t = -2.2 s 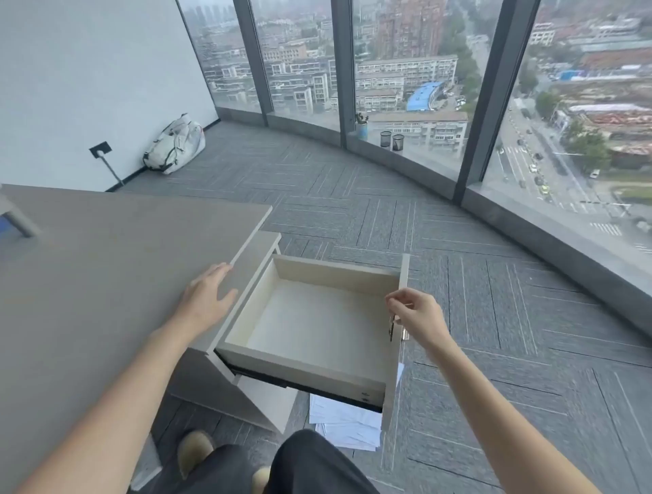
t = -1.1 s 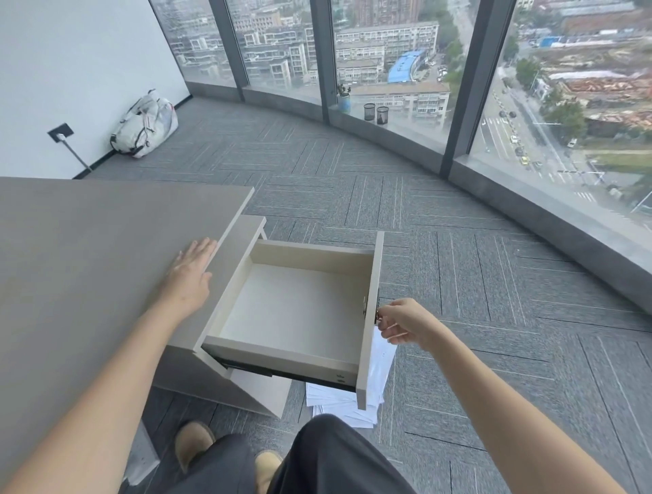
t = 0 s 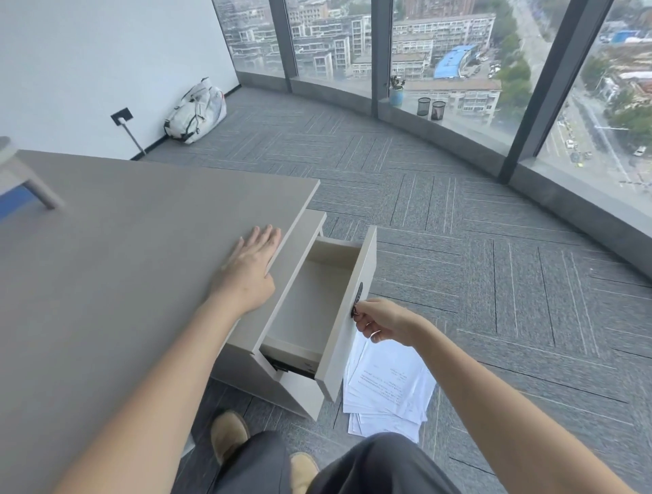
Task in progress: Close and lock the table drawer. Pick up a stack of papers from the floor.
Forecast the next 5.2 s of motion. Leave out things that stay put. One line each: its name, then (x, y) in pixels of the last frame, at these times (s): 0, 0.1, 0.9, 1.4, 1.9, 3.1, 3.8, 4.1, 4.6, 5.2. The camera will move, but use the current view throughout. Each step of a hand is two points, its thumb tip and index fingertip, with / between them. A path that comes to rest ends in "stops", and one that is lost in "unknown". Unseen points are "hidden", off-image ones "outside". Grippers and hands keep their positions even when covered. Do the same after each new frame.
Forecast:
grey desk drawer: (326, 308) (322, 307) (303, 305) (293, 304) stops
small metal key: (357, 313) (346, 309) (307, 298) (298, 296) (299, 296) hidden (305, 295) stops
left hand: (258, 269)/(273, 223) (258, 270)/(273, 222) (258, 269)/(274, 222) (259, 268)/(274, 222) (258, 270)/(275, 222) (332, 284)/(339, 270) (375, 310)/(371, 307) (380, 329)/(372, 327) (363, 356)/(350, 350) (354, 368)/(347, 365)
right hand: (359, 316)/(360, 320) (350, 313)/(350, 320) (309, 301)/(307, 311) (303, 301)/(301, 307) (307, 296)/(309, 307) (392, 303)/(388, 300) (438, 307)/(437, 312) (431, 313)/(426, 316) (424, 361)/(423, 364) (429, 383)/(439, 381)

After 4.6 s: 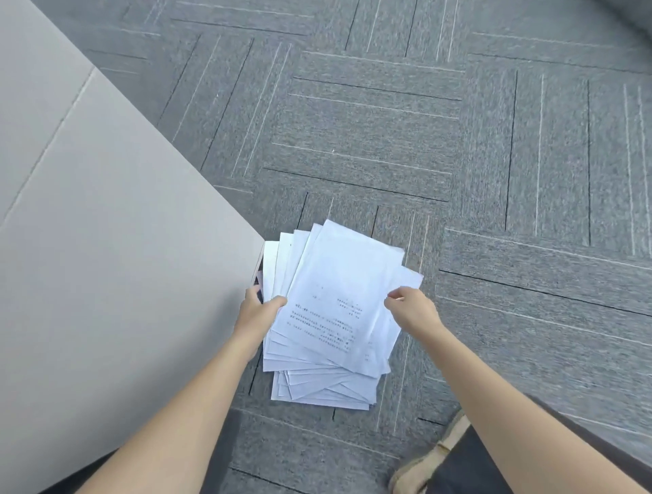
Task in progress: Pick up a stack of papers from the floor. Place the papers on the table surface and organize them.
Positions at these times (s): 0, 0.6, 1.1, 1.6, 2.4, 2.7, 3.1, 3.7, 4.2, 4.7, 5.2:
stack of white printed papers: (336, 311) (336, 311) (332, 314) (333, 317) (361, 249) (451, 47) hidden hidden hidden hidden hidden
left hand: (283, 299)/(265, 287) (279, 306)/(268, 300) (292, 313)/(286, 308) (296, 318)/(278, 307) (317, 252)/(310, 243) outside unknown
right hand: (390, 300)/(388, 301) (395, 317)/(410, 309) (375, 312)/(383, 303) (363, 318)/(363, 315) (409, 252)/(413, 241) (605, 53)/(581, 33) unknown

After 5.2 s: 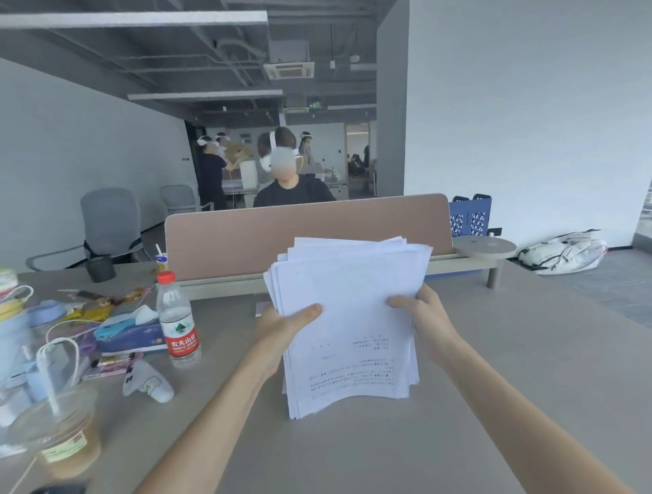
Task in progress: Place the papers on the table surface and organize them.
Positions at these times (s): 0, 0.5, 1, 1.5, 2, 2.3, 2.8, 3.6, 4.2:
stack of white printed papers: (348, 324) (349, 322) (352, 327) (357, 325) (358, 321) (354, 315) (357, 317) (365, 293) (354, 329)
left hand: (322, 309)/(315, 297) (323, 289)/(320, 283) (328, 312)/(325, 295) (336, 328)/(335, 318) (336, 334)/(334, 329) (334, 333)/(333, 330) (338, 353)/(338, 350) (342, 323)/(342, 317) (306, 335)/(307, 328)
right hand: (390, 305)/(384, 287) (383, 275)/(385, 250) (390, 270)/(385, 247) (393, 288)/(394, 278) (397, 309)/(398, 308) (394, 313)/(398, 319) (396, 323)/(395, 323) (394, 319)/(390, 307) (418, 326)/(428, 336)

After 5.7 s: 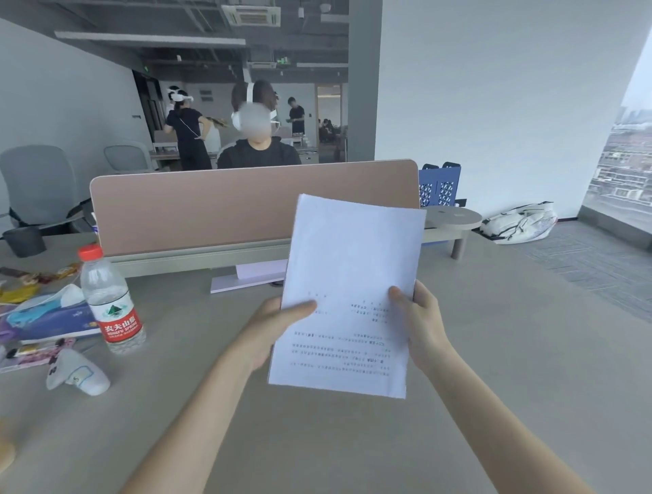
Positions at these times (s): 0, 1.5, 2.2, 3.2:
stack of white printed papers: (348, 297) (466, 317) (493, 297) (491, 291)
left hand: (314, 303)/(320, 303) (426, 315)/(427, 294) (469, 293)/(469, 295) (475, 288)/(469, 292)
right hand: (394, 292)/(385, 285) (519, 318)/(500, 307) (542, 291)/(526, 290) (528, 279)/(525, 281)

